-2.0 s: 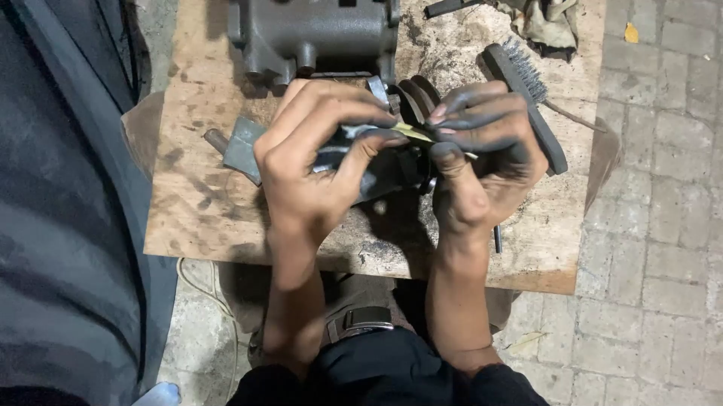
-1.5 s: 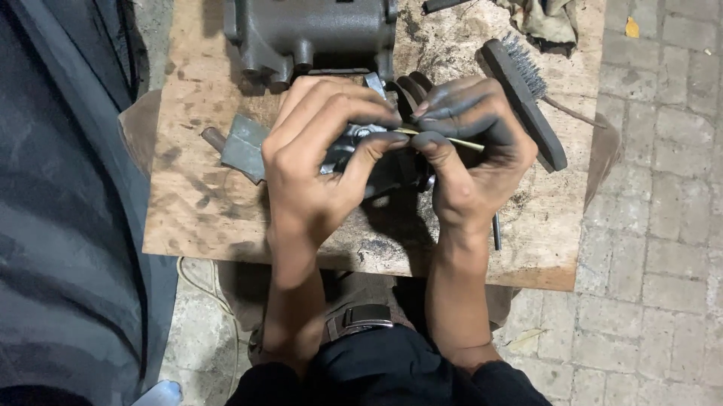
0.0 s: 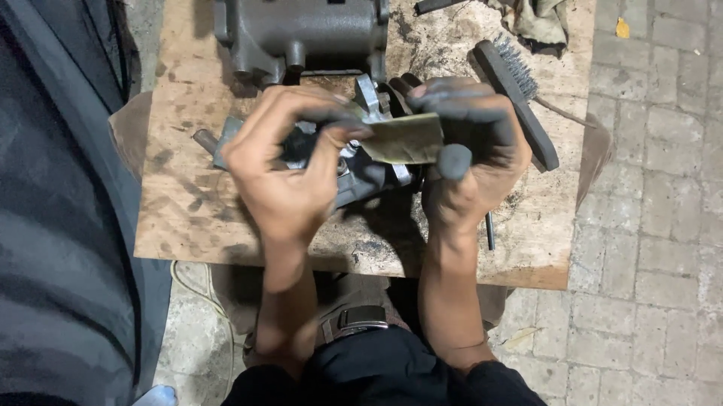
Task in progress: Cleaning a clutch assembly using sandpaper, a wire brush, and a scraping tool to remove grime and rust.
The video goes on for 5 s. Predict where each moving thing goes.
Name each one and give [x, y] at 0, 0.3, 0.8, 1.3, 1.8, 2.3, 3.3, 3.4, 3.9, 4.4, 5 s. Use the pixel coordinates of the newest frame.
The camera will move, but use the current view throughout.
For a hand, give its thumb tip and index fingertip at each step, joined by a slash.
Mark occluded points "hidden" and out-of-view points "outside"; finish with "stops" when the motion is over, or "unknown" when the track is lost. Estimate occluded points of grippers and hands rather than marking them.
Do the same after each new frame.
folded gray sandpaper: [401, 138] [377, 115] [408, 130] [361, 107] [355, 94] [349, 102] [375, 114] [376, 113] [359, 130] [367, 126] [366, 130]
left hand: [340, 117]/[340, 113] [319, 100]/[304, 95] [436, 203]/[377, 63] [334, 111]/[290, 43] [356, 107]/[334, 91] [357, 119]/[307, 49] [347, 113]/[332, 92] [361, 128]/[340, 64] [351, 113]/[340, 112] [370, 120]/[354, 92] [337, 98]/[333, 125]
right hand: [448, 163]/[441, 115] [440, 137]/[434, 94] [422, 123]/[435, 112] [401, 113]/[477, 69] [408, 101]/[415, 80] [362, 145]/[412, 79] [408, 121]/[417, 103] [414, 119]/[418, 107] [383, 122]/[390, 119] [384, 121]/[389, 123] [385, 125]/[383, 131]

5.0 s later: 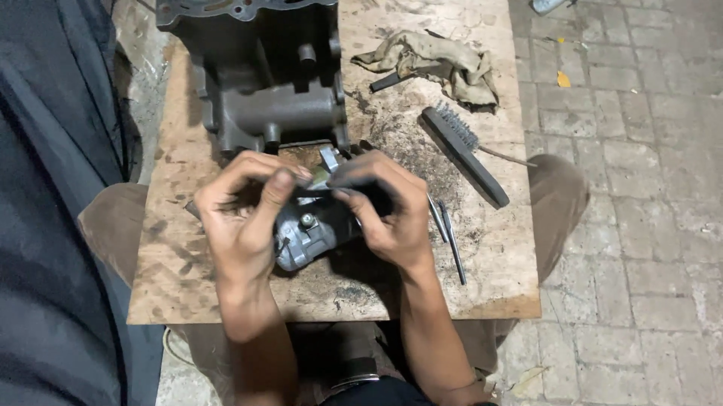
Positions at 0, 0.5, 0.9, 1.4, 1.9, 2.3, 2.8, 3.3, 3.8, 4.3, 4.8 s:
folded gray sandpaper: [320, 192] [390, 145] [464, 150] [431, 136] [408, 163] [404, 171] [407, 181] [403, 194] [404, 194] [399, 205] [397, 208]
metal compressor with clutch pulley: [319, 223] [319, 223] [319, 223] [319, 223] [319, 223] [321, 197] [325, 197] [337, 198] [321, 197] [316, 198] [314, 196]
left hand: [292, 170]/[293, 190] [277, 168]/[294, 137] [297, 182]/[303, 151] [290, 194]/[302, 167] [266, 185]/[266, 151] [304, 165]/[285, 129] [327, 175]/[309, 128] [371, 249]/[338, 123] [328, 224]/[293, 123] [209, 237]/[230, 175] [199, 237]/[237, 181]
right hand: [336, 186]/[335, 191] [398, 155]/[413, 147] [480, 158]/[490, 143] [431, 144]/[433, 115] [406, 171]/[397, 154] [406, 182]/[398, 161] [409, 193]/[402, 170] [392, 203]/[401, 170] [394, 202]/[399, 173] [390, 208]/[400, 174] [382, 211]/[401, 178]

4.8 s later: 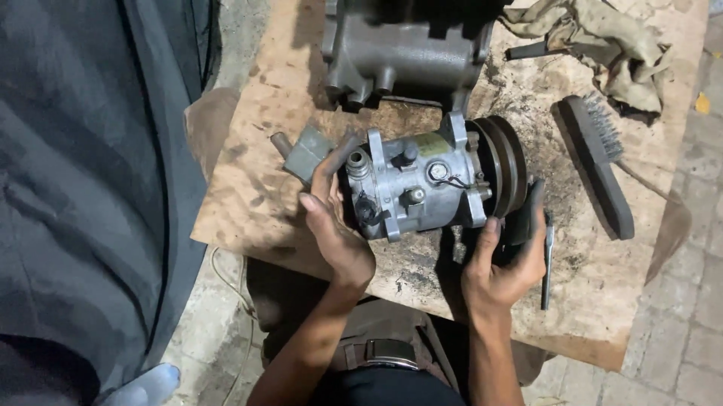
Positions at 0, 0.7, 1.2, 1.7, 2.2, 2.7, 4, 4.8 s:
folded gray sandpaper: [520, 220] [527, 216] [528, 217] [528, 223] [529, 222] [530, 224] [547, 222] [525, 229]
metal compressor with clutch pulley: [429, 178] [425, 184] [428, 183] [426, 182] [426, 182] [426, 182] [405, 169] [412, 216]
left hand: [307, 195]/[354, 138] [331, 190]/[347, 155] [330, 192]/[343, 156] [360, 272]/[353, 240] [350, 239]/[339, 228] [350, 250]/[352, 235] [558, 240]/[563, 151] [511, 247]/[532, 116]
right hand: [499, 218]/[539, 187] [514, 228]/[535, 194] [518, 230]/[539, 193] [513, 231]/[540, 199] [515, 236]/[535, 203] [517, 236]/[536, 202] [534, 248]/[553, 208] [513, 237]/[535, 204]

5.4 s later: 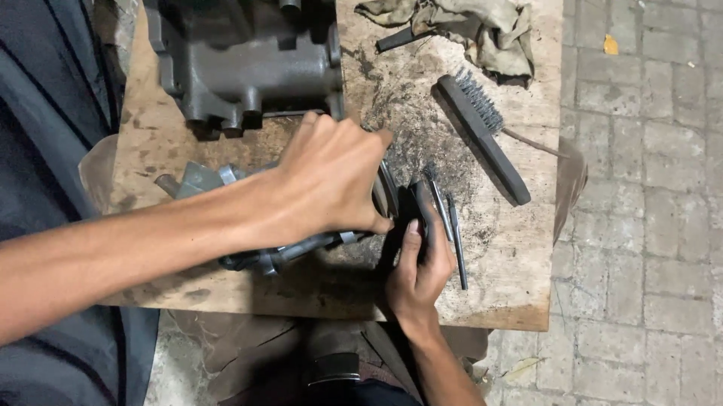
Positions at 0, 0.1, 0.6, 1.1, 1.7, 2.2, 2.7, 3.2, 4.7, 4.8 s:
folded gray sandpaper: [421, 211] [418, 214] [399, 215] [340, 258] [307, 278] [343, 251] [294, 255] [271, 273] [262, 291] [267, 289]
metal compressor with clutch pulley: [316, 220] [316, 218] [332, 202] [250, 234] [248, 239] [224, 261] [221, 261] [225, 262] [218, 264] [219, 264]
left hand: [378, 231]/[373, 148] [380, 231]/[376, 149] [366, 261]/[360, 156] [271, 322]/[192, 167] [248, 330]/[211, 184] [235, 333]/[155, 219] [233, 341]/[163, 216] [234, 341]/[166, 217] [224, 349]/[167, 220] [224, 348]/[166, 219]
right hand: [421, 222]/[420, 189] [419, 219]/[422, 189] [406, 228]/[411, 184] [346, 277]/[371, 203] [329, 304]/[339, 243] [356, 238]/[335, 229] [293, 278]/[282, 282] [272, 288]/[259, 284] [268, 291]/[260, 282] [268, 279]/[262, 283]

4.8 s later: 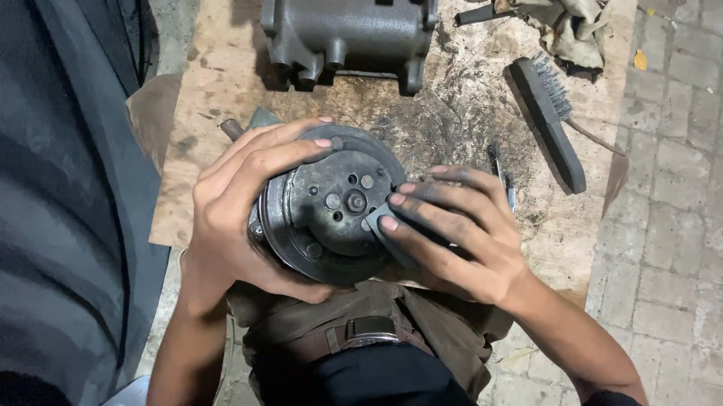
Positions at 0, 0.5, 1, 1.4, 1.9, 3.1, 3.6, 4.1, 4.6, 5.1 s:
folded gray sandpaper: [398, 229] [407, 201] [419, 204] [440, 187] [441, 186] [439, 178] stops
metal compressor with clutch pulley: [333, 204] [331, 206] [328, 207] [326, 207] [331, 206] [364, 211] [350, 209] [336, 204] [336, 207] [329, 207]
thin black-handled brush: [511, 194] [511, 194] [511, 194] hidden hidden [511, 203] [510, 224] [520, 251] [556, 221] [506, 230]
left hand: [353, 280]/[319, 146] [354, 279]/[317, 145] [351, 280]/[315, 148] [353, 280]/[316, 146] [359, 281]/[324, 145] [383, 286]/[349, 155] [361, 291]/[327, 148] [351, 287]/[308, 143] [362, 279]/[316, 149] [358, 279]/[314, 150]
right hand: [381, 224]/[387, 224] [409, 234]/[409, 219] [396, 232]/[388, 224] [394, 223]/[394, 223] [396, 214]/[402, 220] [499, 203]/[520, 198] [517, 204]/[542, 183] [540, 218]/[532, 212] [503, 229]/[494, 226] [441, 221]/[439, 220]

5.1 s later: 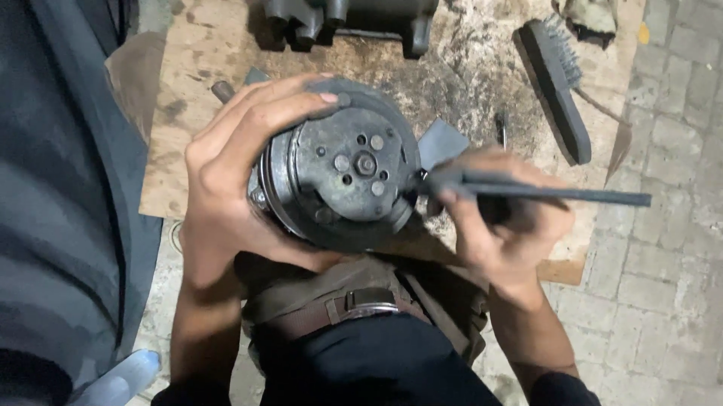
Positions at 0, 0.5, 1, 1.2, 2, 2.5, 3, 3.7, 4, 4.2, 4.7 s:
metal compressor with clutch pulley: [339, 166] [345, 164] [361, 171] [381, 179] [389, 174] [388, 178] [387, 180] [384, 177] [379, 174] [377, 175] [369, 175]
thin black-handled brush: [525, 191] [526, 185] [539, 200] [548, 202] [544, 252] [543, 266] [538, 271] [536, 245] [534, 254] [536, 229] [538, 236]
left hand: [368, 242]/[323, 101] [369, 244]/[325, 98] [397, 244]/[358, 106] [411, 244]/[386, 118] [426, 239]/[390, 117] [425, 249]/[395, 122] [423, 251]/[392, 125] [413, 268]/[378, 117] [415, 254]/[373, 112] [409, 241]/[366, 114] [401, 239]/[354, 111]
right hand: [454, 184]/[452, 183] [453, 175]/[451, 173] [464, 187]/[463, 187] [477, 186]/[477, 184] [471, 222]/[461, 217] [462, 247]/[460, 243] [460, 244]/[454, 239] [458, 213]/[457, 224] [452, 222]/[452, 225] [465, 206]/[473, 204] [465, 214]/[468, 221]

